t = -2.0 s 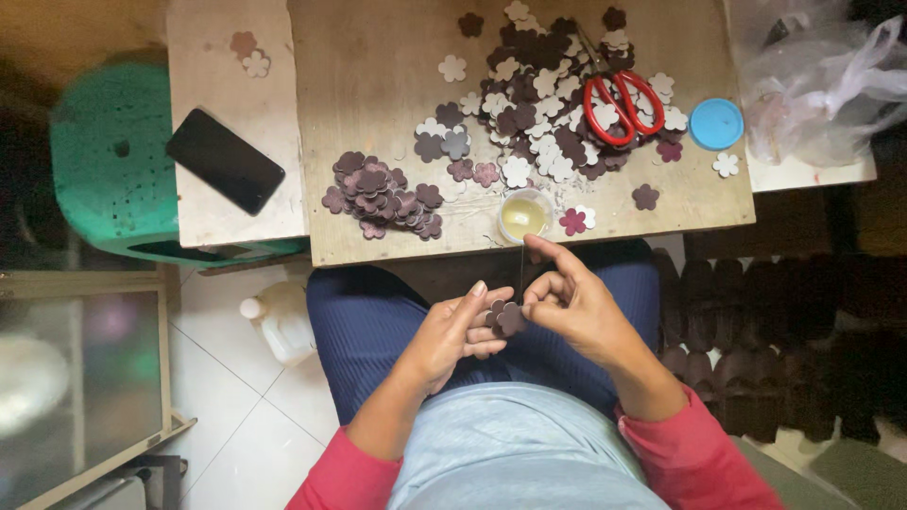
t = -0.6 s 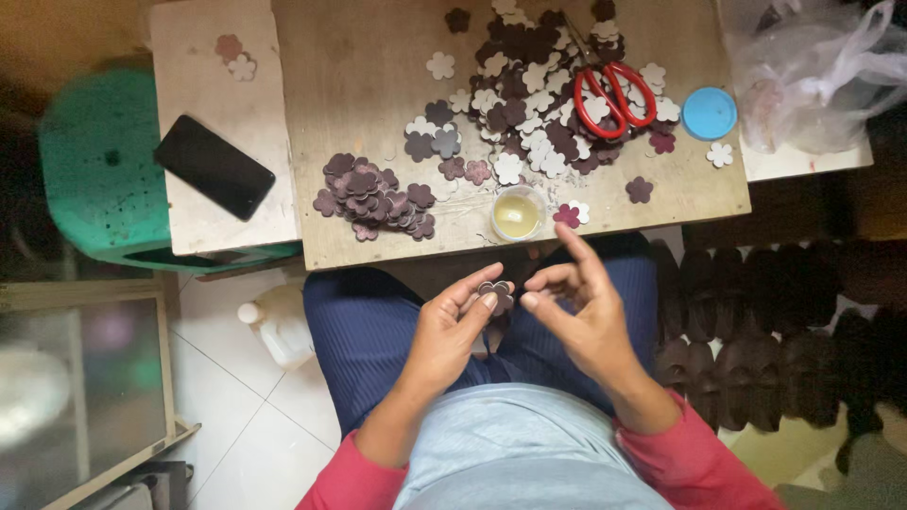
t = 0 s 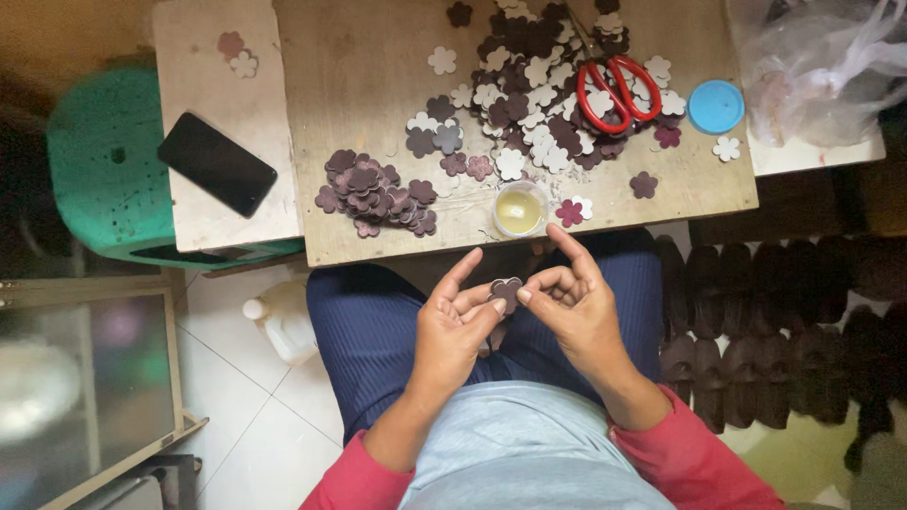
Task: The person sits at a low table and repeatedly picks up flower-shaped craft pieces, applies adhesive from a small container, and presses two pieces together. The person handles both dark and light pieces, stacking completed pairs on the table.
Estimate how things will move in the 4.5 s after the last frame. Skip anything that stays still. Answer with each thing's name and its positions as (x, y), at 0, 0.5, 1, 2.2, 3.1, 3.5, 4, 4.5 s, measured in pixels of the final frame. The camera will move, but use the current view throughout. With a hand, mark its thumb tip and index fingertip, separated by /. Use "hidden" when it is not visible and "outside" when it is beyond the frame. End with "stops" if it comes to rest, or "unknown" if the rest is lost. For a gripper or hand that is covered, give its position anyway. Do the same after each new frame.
dark brown glued flower pair: (507, 295) (507, 297) (507, 299) (508, 292) (509, 289) (511, 284) (517, 287) (525, 282)
left hand: (497, 304)/(476, 253) (498, 304)/(477, 255) (498, 301)/(480, 256) (499, 299)/(475, 252) (503, 301)/(475, 251) (505, 299)/(474, 249) (510, 300)/(484, 253) (520, 299)/(495, 246)
right hand: (525, 296)/(551, 231) (524, 298)/(549, 231) (524, 297)/(543, 234) (521, 299)/(533, 239) (520, 290)/(533, 241) (522, 288)/(536, 238) (524, 290)/(539, 236) (533, 286)/(549, 229)

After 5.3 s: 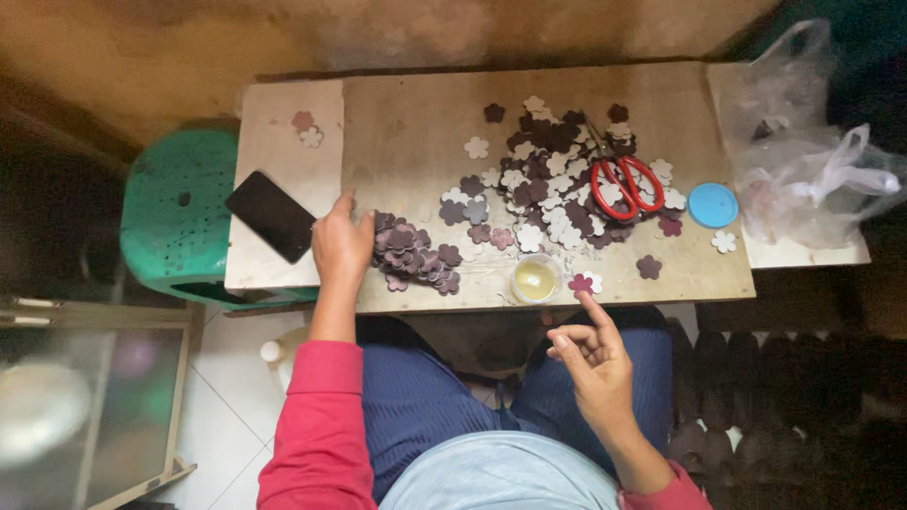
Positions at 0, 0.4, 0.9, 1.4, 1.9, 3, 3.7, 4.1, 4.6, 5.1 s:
brown flower cutout with white back: hidden hidden hidden (492, 310) (485, 330) (478, 332) (488, 328) (497, 332) (497, 338) (502, 344)
left hand: (370, 207)/(351, 181) (457, 254)/(451, 259) (493, 313)/(491, 299) (483, 313)/(484, 304) (481, 356)/(492, 342) (475, 332)/(482, 317) (477, 334)/(472, 299) (483, 340)/(474, 296) (483, 343)/(468, 300) (485, 347)/(466, 303)
right hand: (561, 341)/(583, 296) (591, 271)/(624, 226) (574, 242)/(597, 185) (544, 303)/(558, 269) (517, 317)/(536, 280) (515, 308)/(535, 279) (534, 343)/(530, 321) (518, 359)/(498, 331) (523, 353)/(502, 327) (529, 345)/(528, 313)

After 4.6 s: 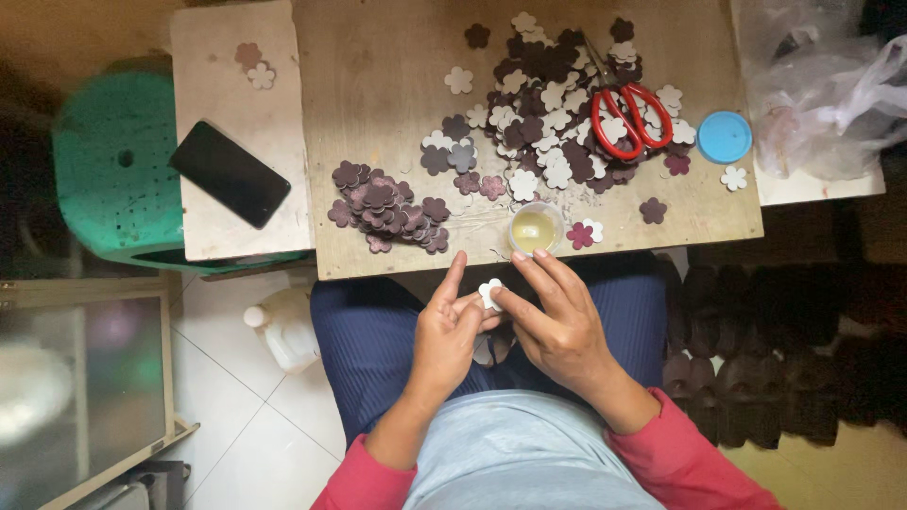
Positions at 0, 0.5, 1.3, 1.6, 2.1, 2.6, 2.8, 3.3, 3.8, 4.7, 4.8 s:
brown flower cutout with white back: (492, 295) (497, 300) (543, 287) (551, 301) (537, 294) (520, 324) (523, 327) (522, 325) (519, 327) (516, 319) (513, 318)
gray flower cutout: (462, 157) (462, 157) (465, 151) (465, 148) (446, 166) (500, 321) (506, 321) (521, 325) (520, 327) (518, 321) (516, 319)
left hand: (477, 302)/(459, 256) (480, 305)/(458, 259) (470, 148)/(459, 127) (472, 153)/(461, 120) (453, 173)/(453, 150) (484, 307)/(495, 276) (496, 316)/(505, 282) (501, 314)/(524, 295) (500, 315)/(527, 301) (513, 325)/(518, 294) (512, 323)/(514, 292)
right hand: (521, 312)/(499, 288) (527, 303)/(527, 273) (558, 301)/(588, 250) (568, 315)/(593, 263) (556, 304)/(576, 248) (544, 326)/(544, 259) (547, 329)/(546, 265) (542, 330)/(551, 268) (538, 330)/(547, 269) (531, 327)/(545, 271) (530, 328)/(545, 272)

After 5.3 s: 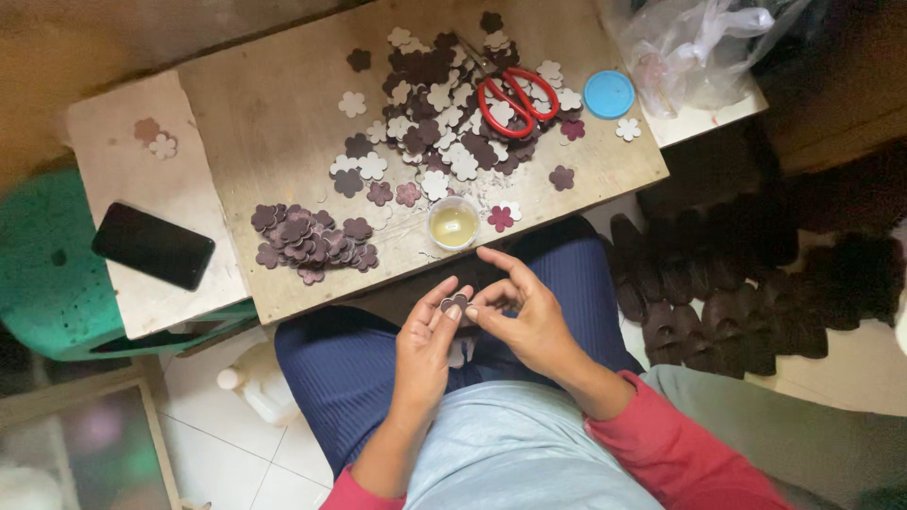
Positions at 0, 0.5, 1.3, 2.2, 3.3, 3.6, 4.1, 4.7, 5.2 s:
left hand: (456, 309)/(456, 280) (459, 311)/(441, 278) (471, 314)/(447, 279) (449, 310)/(438, 282) (458, 314)/(454, 292) (461, 314)/(453, 288) (479, 315)/(460, 281) (306, 222)/(290, 203) (357, 175)/(347, 169)
right hand: (473, 313)/(483, 253) (481, 304)/(489, 246) (480, 297)/(483, 247) (520, 345)/(538, 288) (480, 306)/(487, 253) (481, 305)/(488, 252) (484, 301)/(492, 248) (492, 291)/(497, 248) (495, 288)/(500, 246)

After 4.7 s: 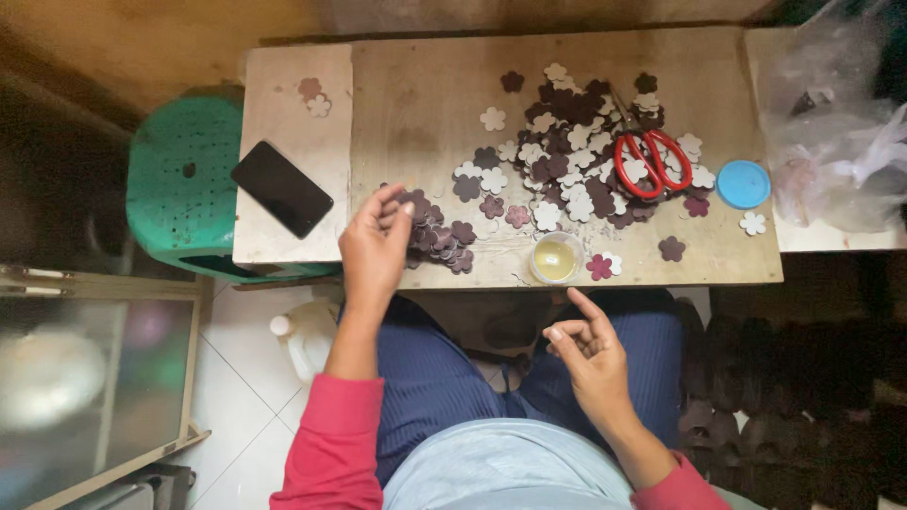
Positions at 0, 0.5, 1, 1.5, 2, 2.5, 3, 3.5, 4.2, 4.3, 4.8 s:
dark gray-brown flower cutout: (466, 187) (472, 192) (477, 197) (489, 293) (510, 308) (494, 277) (493, 263) stops
brown flower cutout with white back: hidden hidden hidden hidden hidden hidden hidden (589, 278) (511, 318) stops
left hand: (409, 211)/(401, 190) (466, 183)/(460, 175) (484, 193)/(475, 184) (485, 292)/(489, 271) (492, 310)/(497, 278) (480, 282)/(482, 261) (483, 267)/(483, 245) (546, 321)/(532, 279) (496, 321)/(501, 293) (499, 322)/(503, 291) (497, 324)/(495, 290)
right hand: (556, 334)/(572, 293) (561, 331)/(578, 293) (525, 294)/(549, 258) (534, 299)/(560, 271) (545, 330)/(540, 310) (604, 303)/(607, 275) (573, 214)/(578, 158) (596, 291)/(651, 260) (540, 339)/(524, 318) (540, 340)/(524, 318) (531, 341)/(517, 315)

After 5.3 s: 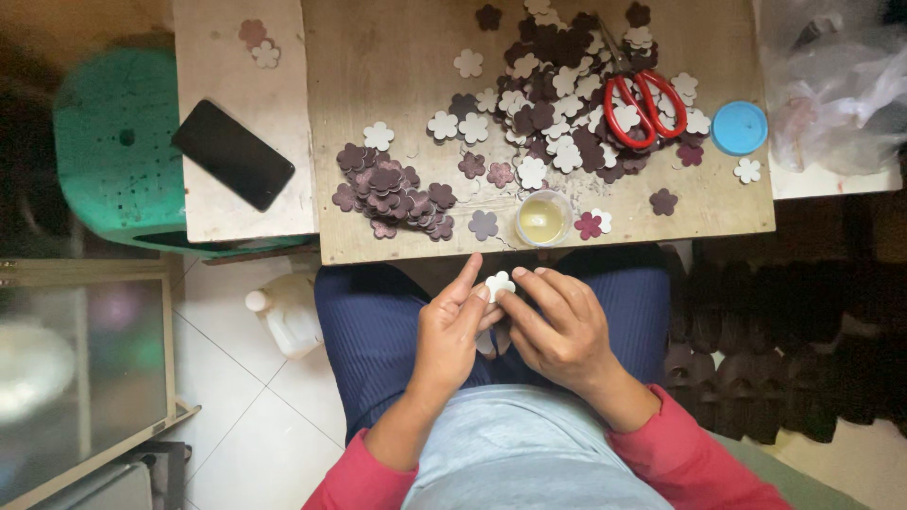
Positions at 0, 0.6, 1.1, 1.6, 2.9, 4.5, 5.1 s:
dark gray-brown flower cutout: (483, 224) (483, 224) (484, 220) (481, 265) (511, 322) (504, 305) (513, 301)
brown flower cutout with white back: (500, 286) (510, 300) (544, 276) (543, 296) (513, 322) (501, 305) (512, 302)
left hand: (482, 290)/(478, 256) (496, 295)/(496, 265) (489, 230)/(471, 200) (484, 257)/(487, 241) (490, 306)/(517, 295) (499, 307)/(481, 262) (512, 305)/(496, 262)
right hand: (518, 312)/(503, 288) (529, 305)/(539, 277) (562, 286)/(591, 232) (564, 299)/(576, 245) (532, 319)/(539, 265) unknown

